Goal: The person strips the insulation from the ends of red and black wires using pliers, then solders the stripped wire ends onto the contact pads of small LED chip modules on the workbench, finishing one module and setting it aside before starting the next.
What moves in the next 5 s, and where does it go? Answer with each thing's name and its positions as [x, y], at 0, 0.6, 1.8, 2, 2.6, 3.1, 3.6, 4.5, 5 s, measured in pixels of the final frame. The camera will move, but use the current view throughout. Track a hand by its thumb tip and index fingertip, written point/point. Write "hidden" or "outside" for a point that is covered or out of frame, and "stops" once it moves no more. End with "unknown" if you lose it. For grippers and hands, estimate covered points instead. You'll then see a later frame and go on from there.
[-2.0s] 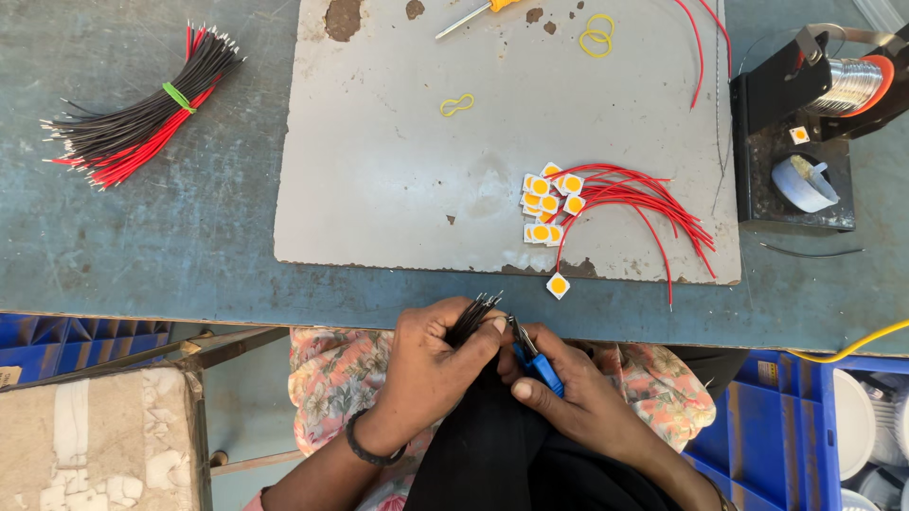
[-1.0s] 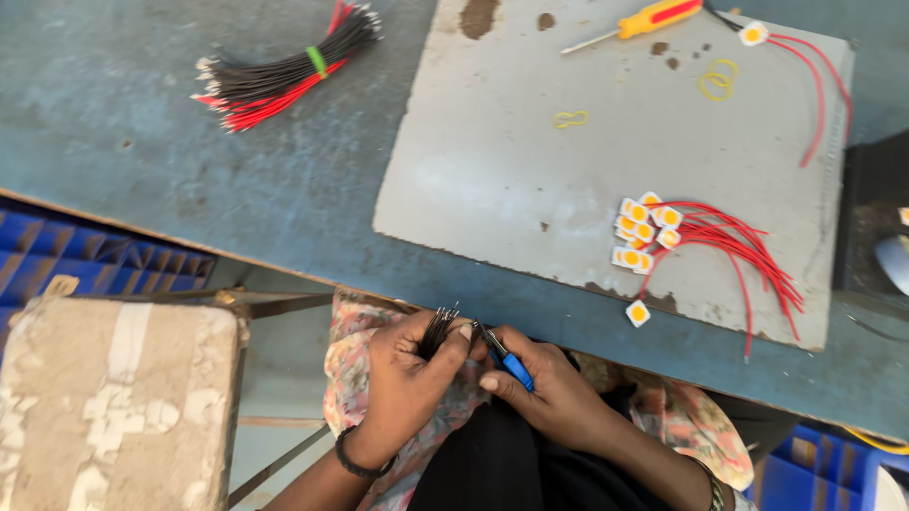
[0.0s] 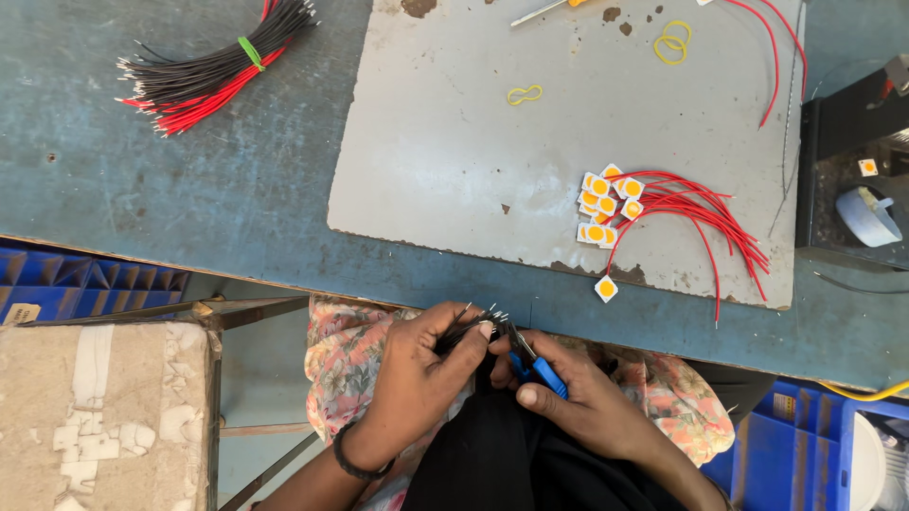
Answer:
small bunch of black wires: [454, 336] [454, 339] [410, 345] [405, 346] [409, 347] [410, 346] [414, 343] [428, 339] [434, 337]
blue-handled cutting pliers: [537, 368] [533, 367] [499, 355] [496, 356] [499, 357] [499, 357] [505, 355] [514, 352] [516, 352]
left hand: [483, 329]/[484, 328] [482, 332]/[490, 333] [440, 329]/[454, 327] [434, 331]/[449, 327] [438, 335]/[451, 323] [440, 333]/[452, 327] [442, 331]/[448, 314] [453, 332]/[459, 317] [458, 330]/[459, 313]
right hand: [518, 391]/[496, 350] [509, 393]/[495, 356] [475, 388]/[467, 355] [469, 388]/[467, 356] [475, 395]/[463, 352] [472, 396]/[462, 353] [480, 398]/[466, 350] [488, 397]/[477, 343] [490, 395]/[477, 348]

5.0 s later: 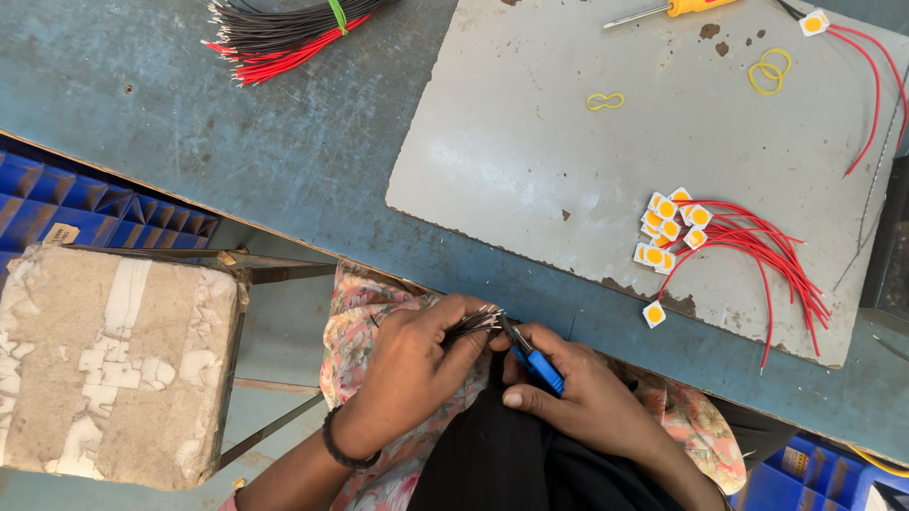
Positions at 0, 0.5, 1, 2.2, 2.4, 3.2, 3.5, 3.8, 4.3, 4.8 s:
left hand: [483, 328]/[486, 311] [482, 330]/[488, 312] [483, 332]/[487, 322] [476, 328]/[484, 314] [475, 330]/[483, 313] [473, 337]/[482, 325] [478, 338]/[488, 308] [479, 339]/[489, 308] [472, 343]/[483, 310] [467, 345]/[480, 310]

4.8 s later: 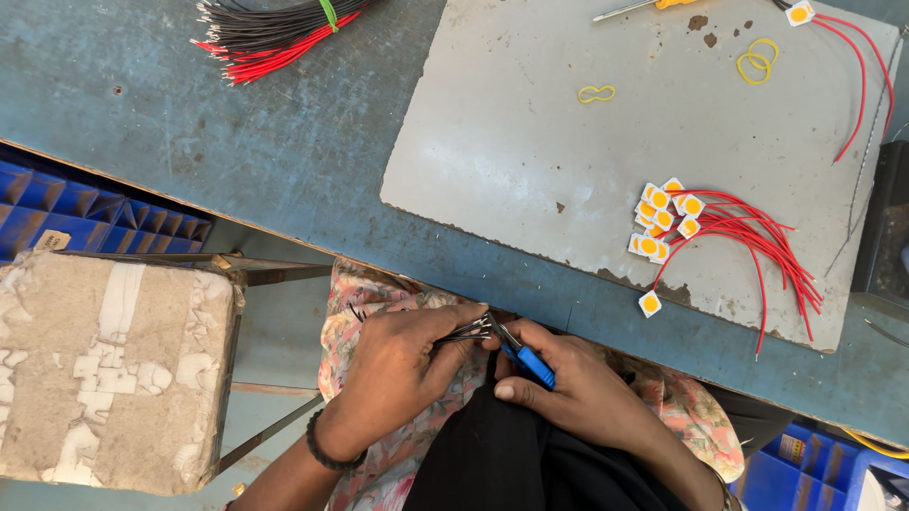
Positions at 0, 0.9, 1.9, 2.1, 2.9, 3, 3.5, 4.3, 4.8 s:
left hand: [466, 340]/[478, 305] [458, 341]/[472, 306] [489, 322]/[486, 315] stops
right hand: [495, 391]/[488, 341] [488, 383]/[494, 353] [513, 401]/[504, 352] [515, 398]/[506, 349] [511, 399]/[509, 348] [511, 398]/[509, 347] [511, 395]/[508, 349] [509, 388]/[513, 354] [510, 400]/[504, 347]

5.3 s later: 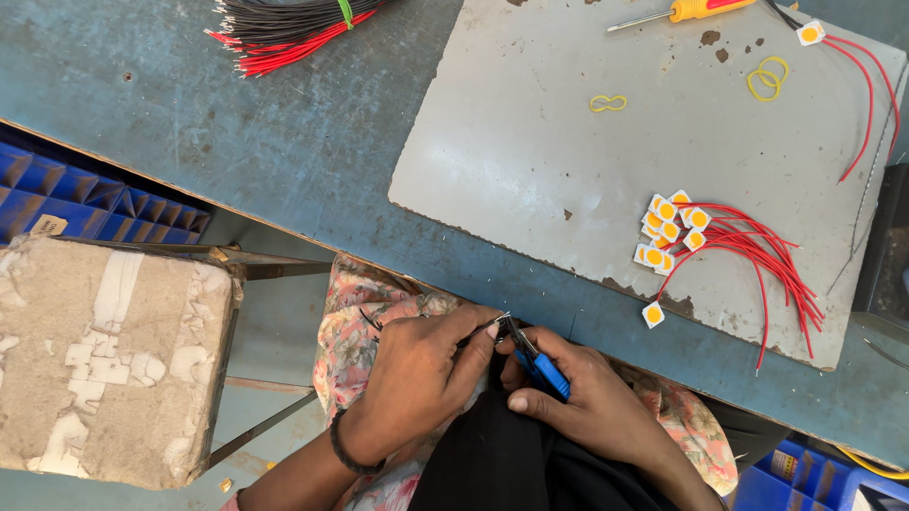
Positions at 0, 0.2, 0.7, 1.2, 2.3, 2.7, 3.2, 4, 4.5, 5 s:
left hand: [491, 331]/[496, 318] [483, 336]/[486, 313] [490, 322]/[489, 308] [491, 329]/[493, 317] [484, 332]/[489, 324] [485, 322]/[487, 308] [489, 325]/[491, 322] [486, 332]/[487, 326] [485, 334]/[486, 320] [483, 322]/[484, 304]

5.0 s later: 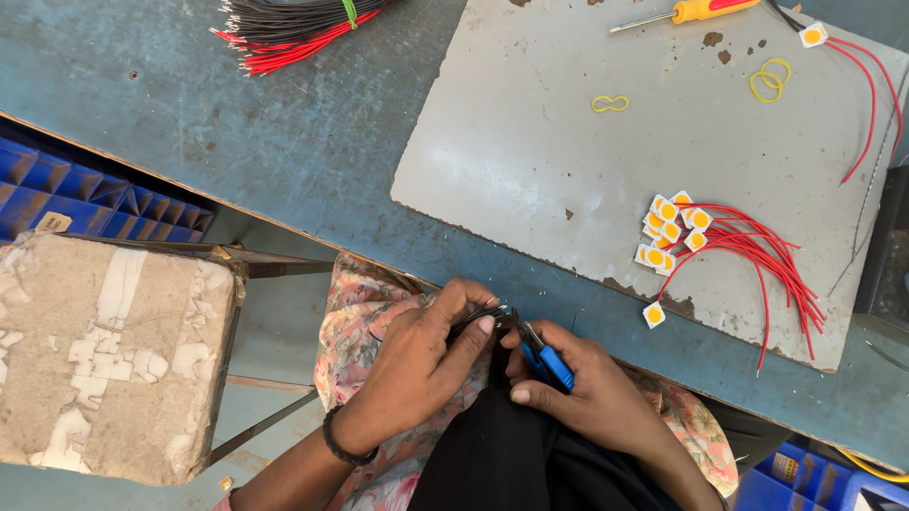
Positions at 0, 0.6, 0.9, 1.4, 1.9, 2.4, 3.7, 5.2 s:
small bunch of black wires: [459, 329] [462, 332] [463, 334] [458, 334] [447, 334] [446, 335] [460, 347] [422, 306]
blue-handled cutting pliers: [544, 361] [536, 361] [534, 360] [528, 358] [515, 356] [514, 357] [535, 366] [582, 114]
left hand: [484, 322]/[484, 304] [495, 321]/[490, 309] [493, 323]/[492, 306] [486, 323]/[486, 306] [471, 324]/[474, 305] [471, 325]/[474, 307] [493, 335]/[493, 323] [412, 318]/[420, 320]
right hand: [509, 394]/[509, 348] [503, 396]/[499, 342] [500, 393]/[499, 341] [496, 387]/[494, 343] [486, 385]/[486, 344] [487, 382]/[487, 338] [508, 402]/[504, 357] [559, 131]/[570, 80]

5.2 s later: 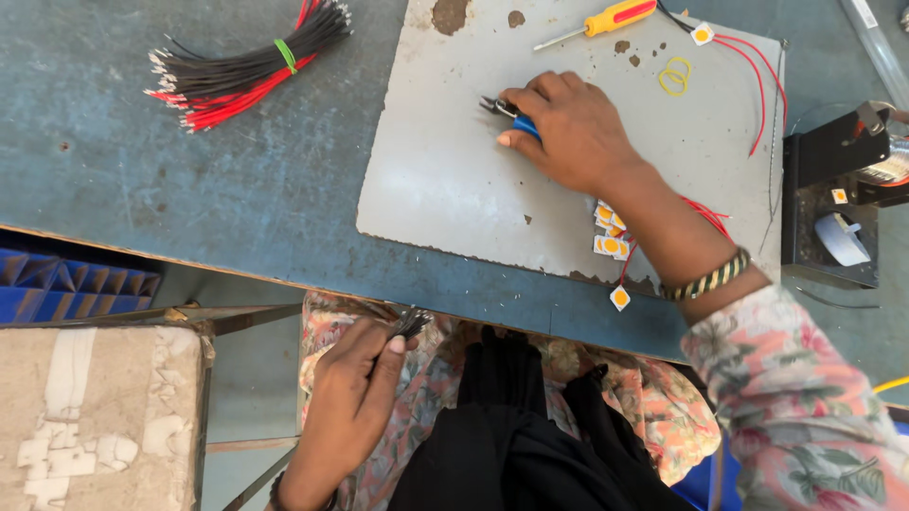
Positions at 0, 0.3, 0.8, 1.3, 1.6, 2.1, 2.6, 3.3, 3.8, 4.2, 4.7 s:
small bunch of black wires: [405, 329] [330, 297] [178, 319] [533, 301] [532, 299] [549, 251] [550, 236] [559, 252] [429, 203] [410, 249] [471, 246]
left hand: [397, 343]/[405, 344] [326, 304]/[348, 326] [183, 339]/[220, 337] [523, 317]/[510, 331] [515, 310]/[520, 326] [539, 266]/[542, 251] [543, 254]/[543, 254] [569, 261]/[569, 246] [445, 208]/[457, 197] [468, 264]/[463, 253] [522, 268]/[522, 252]
right hand: [504, 141]/[506, 94] [507, 375]/[533, 288] [379, 380]/[348, 325] [536, 309]/[503, 299] [538, 308]/[507, 291] [539, 267]/[563, 212] [536, 250]/[551, 207] [571, 244]/[573, 223] [655, 280]/[679, 234] outside outside

